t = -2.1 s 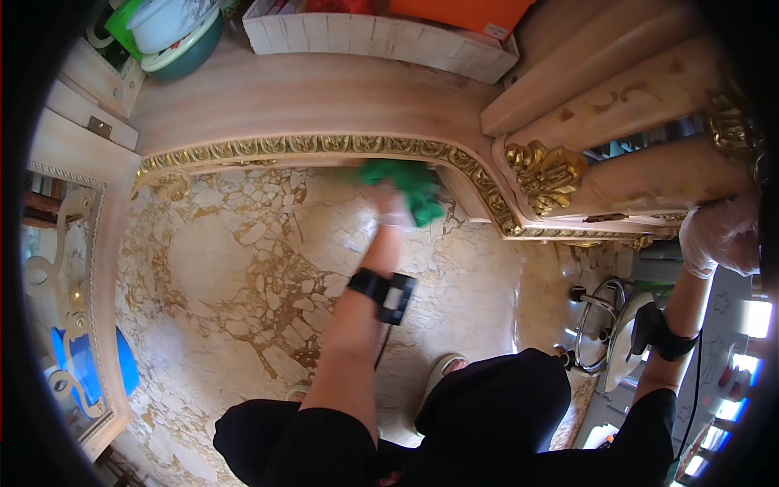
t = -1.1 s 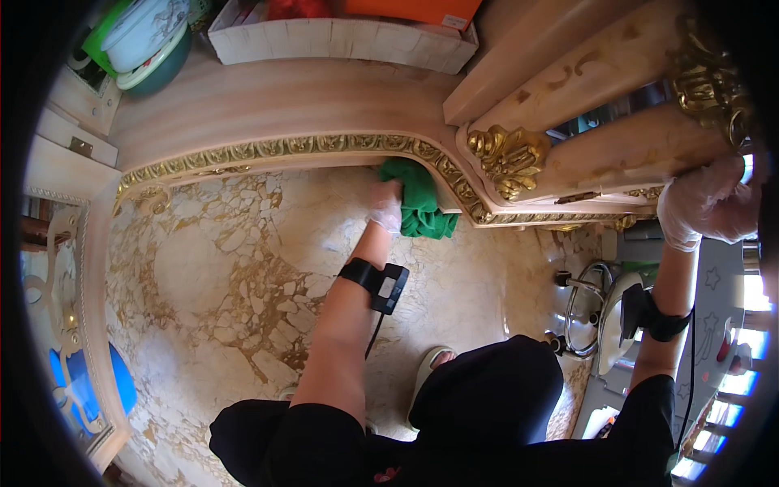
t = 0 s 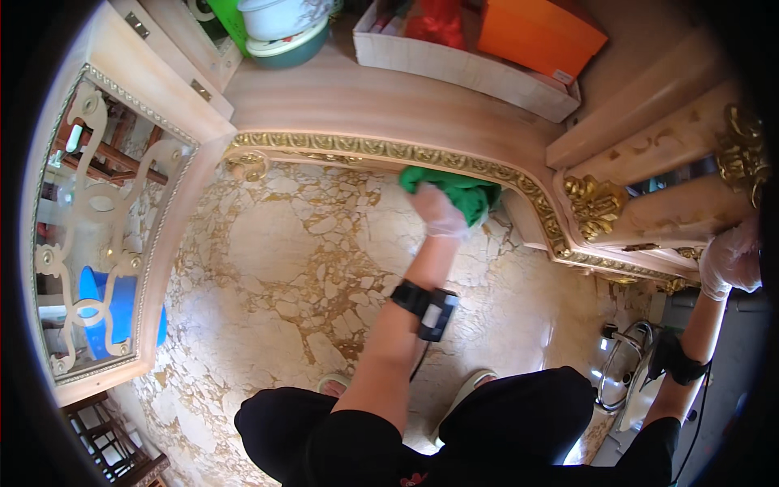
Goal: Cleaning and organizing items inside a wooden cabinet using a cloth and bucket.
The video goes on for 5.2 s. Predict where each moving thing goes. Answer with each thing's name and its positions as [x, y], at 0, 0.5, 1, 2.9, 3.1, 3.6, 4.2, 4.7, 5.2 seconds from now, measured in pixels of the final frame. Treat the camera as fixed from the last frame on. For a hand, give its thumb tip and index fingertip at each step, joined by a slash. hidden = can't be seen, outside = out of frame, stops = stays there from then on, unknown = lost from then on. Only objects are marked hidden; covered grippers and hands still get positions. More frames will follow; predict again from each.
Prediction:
green cleaning cloth: [456, 192] [307, 188] [294, 192] [485, 205] [588, 193] [610, 192] [648, 234] hidden hidden
wooden cabinet door with ornate glass panel: [107, 231] [107, 231] [107, 231] [107, 231] [107, 231] [107, 231] [107, 231] [110, 266] [199, 286]
left hand: [425, 176]/[423, 167] [268, 172]/[270, 167] [263, 169]/[268, 168] [479, 199]/[477, 190] [598, 229]/[588, 186] [621, 233]/[633, 194] [566, 283]/[550, 198] unknown

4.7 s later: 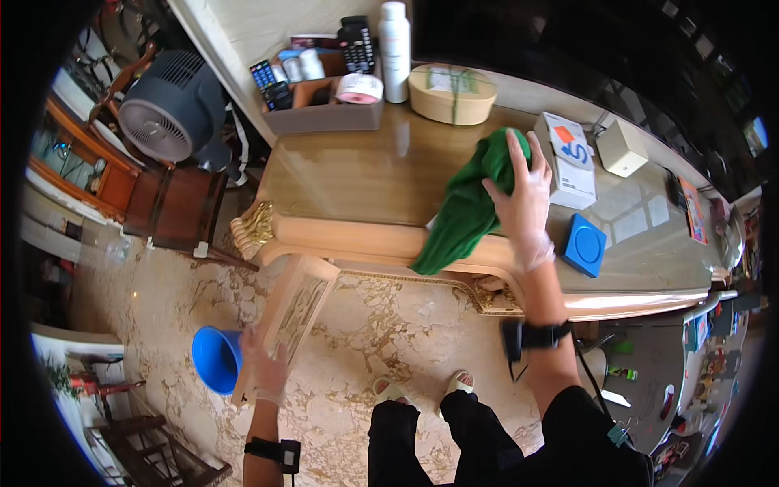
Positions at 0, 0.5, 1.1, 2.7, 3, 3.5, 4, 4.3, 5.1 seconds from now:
green cleaning cloth: [472, 201] [454, 210] [449, 205] [241, 386] [234, 371] [238, 376] [242, 362] [254, 361] [244, 366]
wooden cabinet door with ornate glass panel: [290, 323] [331, 328] hidden [375, 263] stops
left hand: [288, 350]/[264, 328] [329, 402]/[315, 395] [495, 289]/[475, 283] [245, 388]/[237, 382] [240, 376]/[234, 367] [242, 383]/[241, 373] [249, 374]/[246, 360] [257, 379]/[258, 369] [252, 374]/[251, 369]
right hand: [478, 196]/[495, 152] [451, 186]/[461, 169] [453, 176]/[464, 164] [185, 444]/[180, 444] [124, 438]/[125, 441] [141, 429]/[143, 430] [164, 414]/[164, 413] [253, 376]/[255, 365] [245, 361]/[244, 356]

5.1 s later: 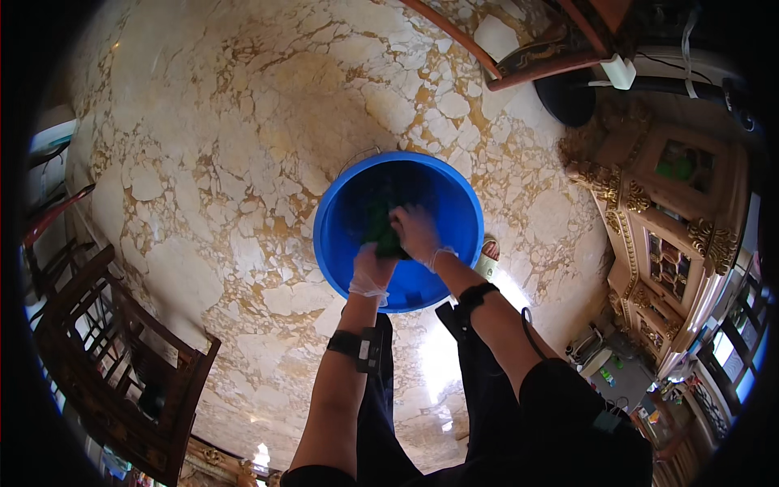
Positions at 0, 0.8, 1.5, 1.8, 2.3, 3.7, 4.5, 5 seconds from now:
green cleaning cloth: [382, 229] [380, 236] [403, 215] [390, 253] [376, 226] [368, 239] [375, 218] [388, 241]
left hand: [397, 250]/[391, 237] [369, 234]/[383, 227] [373, 219]/[387, 217] [373, 233]/[393, 229] [366, 231]/[371, 227] [357, 219]/[377, 217] [370, 224]/[371, 219] [391, 256]/[386, 242]
right hand: [394, 223]/[393, 212] [376, 259]/[384, 244] [398, 231]/[392, 214] [391, 275]/[391, 257] [402, 218]/[399, 203] [382, 252]/[376, 235] [395, 235]/[387, 212] [382, 268]/[386, 257]

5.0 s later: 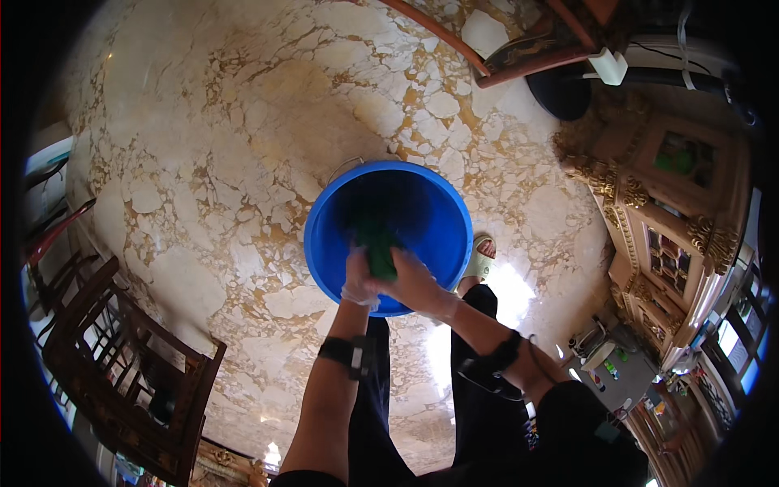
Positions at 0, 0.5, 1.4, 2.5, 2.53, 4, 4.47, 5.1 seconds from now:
green cleaning cloth: [379, 247] [362, 229] [377, 236] [373, 245] [384, 243] [367, 224] [393, 270] [372, 226]
left hand: [383, 261]/[378, 247] [375, 270]/[368, 250] [370, 248]/[371, 233] [366, 246]/[376, 232] [372, 245]/[382, 230] [357, 230]/[362, 226] [359, 227]/[373, 228] [355, 235]/[361, 226]
right hand: [373, 274]/[376, 263] [380, 233]/[373, 223] [387, 217]/[397, 202] [376, 226]/[389, 209] [385, 218]/[398, 202] [392, 221]/[392, 202] [404, 287]/[403, 268] [387, 222]/[390, 207]

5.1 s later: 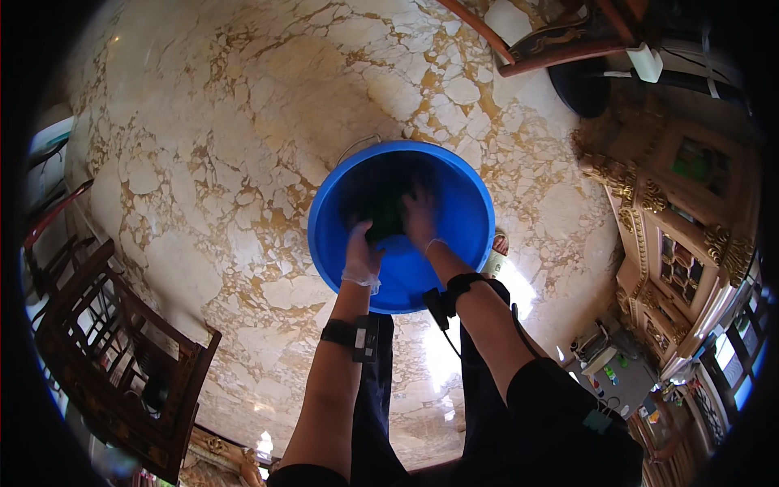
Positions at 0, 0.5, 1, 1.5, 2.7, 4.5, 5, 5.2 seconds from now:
green cleaning cloth: [385, 213] [398, 268] [420, 255] [401, 248] [424, 242] [435, 244] [457, 353] [451, 398]
left hand: [366, 222]/[373, 212] [371, 228]/[384, 223] [373, 260]/[415, 245] [436, 263]/[412, 231] [456, 260]/[411, 237] [464, 266]/[434, 245] [402, 371]/[483, 340] [409, 431]/[468, 374]
right hand: [400, 210]/[405, 194] [424, 295]/[406, 265] [436, 212]/[406, 213] [381, 230]/[386, 203] [406, 215]/[405, 203] [412, 213]/[419, 208] [553, 291]/[445, 256] [470, 379]/[446, 321]

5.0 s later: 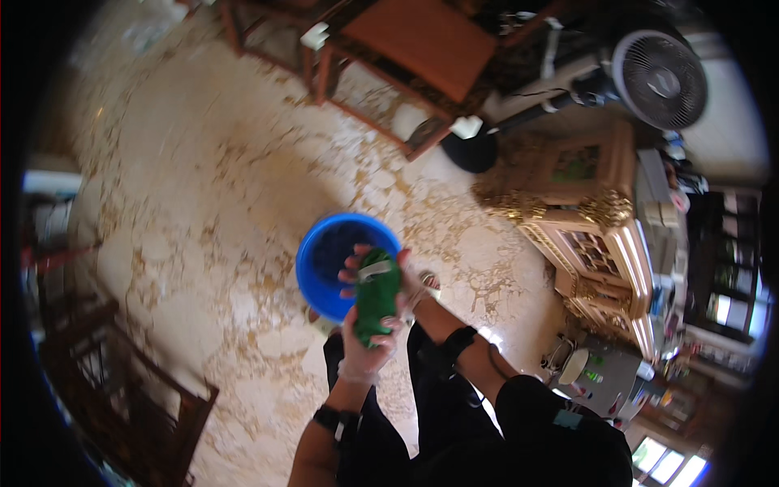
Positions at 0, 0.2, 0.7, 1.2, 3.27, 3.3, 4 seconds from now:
green cleaning cloth: [376, 296] [368, 307] [345, 299] [334, 284] [674, 252] [675, 252] [662, 231]
left hand: [351, 308]/[392, 294] [355, 325]/[385, 307] [362, 299]/[358, 296] [349, 301]/[329, 292] [717, 248]/[711, 242] [718, 247]/[712, 241] [720, 239]/[712, 233]
right hand: [408, 253]/[360, 250] [371, 281]/[361, 269] [336, 277]/[331, 263] [340, 278]/[355, 252] [697, 291]/[698, 287] [699, 288]/[699, 283] [691, 263]/[691, 256]

